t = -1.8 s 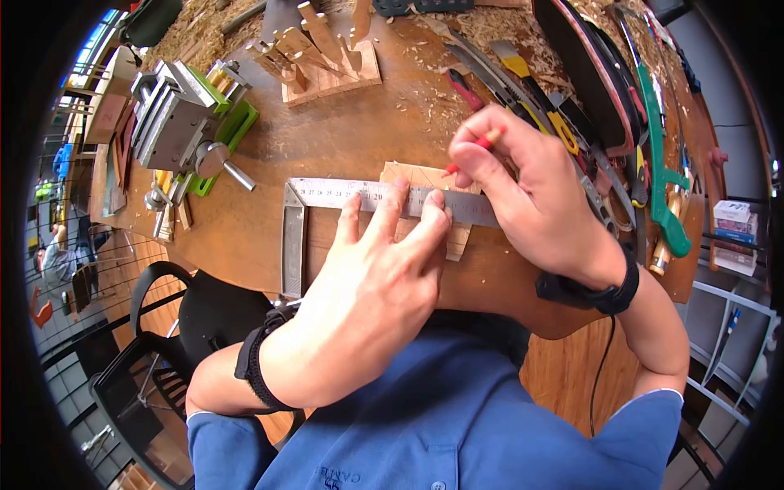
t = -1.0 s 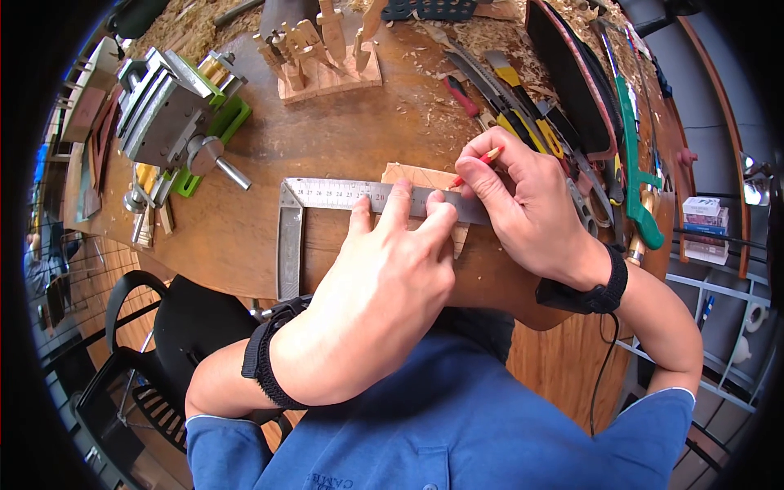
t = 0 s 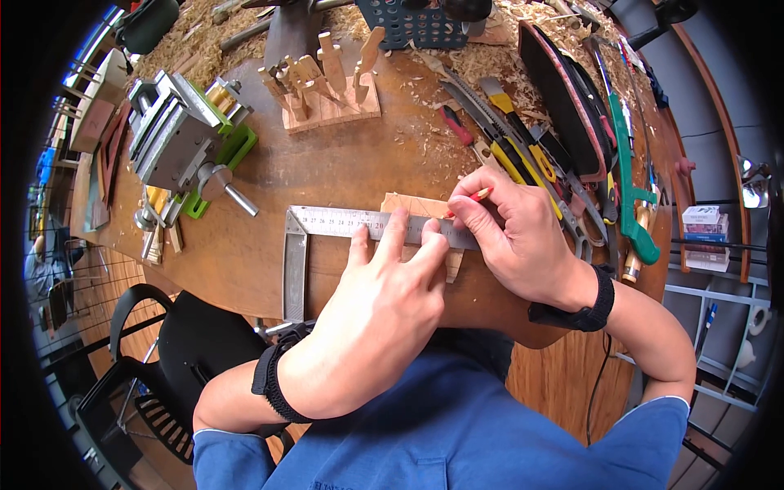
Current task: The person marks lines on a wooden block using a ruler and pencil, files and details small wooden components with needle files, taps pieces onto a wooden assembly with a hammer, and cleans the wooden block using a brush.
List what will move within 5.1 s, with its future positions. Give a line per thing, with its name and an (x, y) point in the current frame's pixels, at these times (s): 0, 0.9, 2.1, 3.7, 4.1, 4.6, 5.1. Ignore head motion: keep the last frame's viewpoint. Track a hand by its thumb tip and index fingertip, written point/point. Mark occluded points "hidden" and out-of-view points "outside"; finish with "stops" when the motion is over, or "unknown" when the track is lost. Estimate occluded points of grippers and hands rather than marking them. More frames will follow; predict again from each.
left hand: (399, 308)/(433, 239) (397, 311)/(433, 242) (411, 294)/(434, 238) stops
right hand: (455, 201)/(461, 204) (455, 202)/(461, 205) (463, 199)/(460, 193) (462, 212)/(468, 211) stops

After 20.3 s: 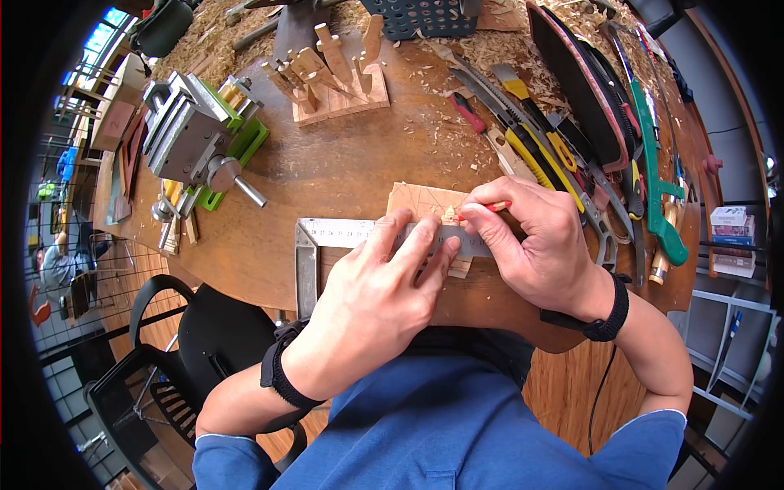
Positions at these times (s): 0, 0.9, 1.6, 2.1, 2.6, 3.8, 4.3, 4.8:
short red pencil: (484, 209) (484, 210) (472, 216) (477, 214) (485, 211) (481, 220) (480, 216) (469, 226)
left hand: (417, 282)/(457, 240) (416, 291)/(452, 242) (414, 300)/(446, 241) stops
right hand: (470, 211)/(476, 212) (469, 213)/(475, 212) (464, 218)/(463, 211) (468, 216)/(468, 211) (473, 214)/(475, 212) (470, 225)/(474, 221) (469, 223)/(471, 216) (462, 229)/(462, 220)

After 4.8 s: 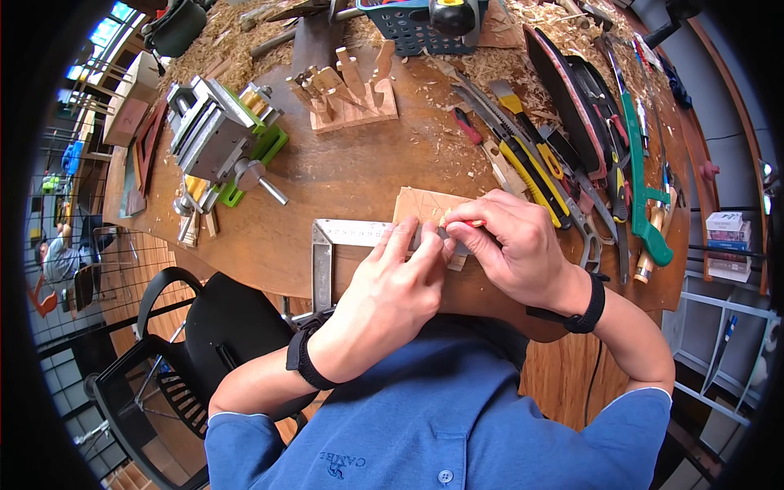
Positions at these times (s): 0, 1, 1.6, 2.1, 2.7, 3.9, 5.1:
short red pencil: (464, 225) (475, 218) (469, 214) (466, 215) (468, 214) (462, 220) (483, 220)
right hand: (459, 228)/(459, 221) (477, 220)/(469, 207) (468, 212)/(457, 201) (466, 216)/(456, 201) (467, 217)/(458, 202) (460, 224)/(458, 221) (474, 222)/(473, 222)

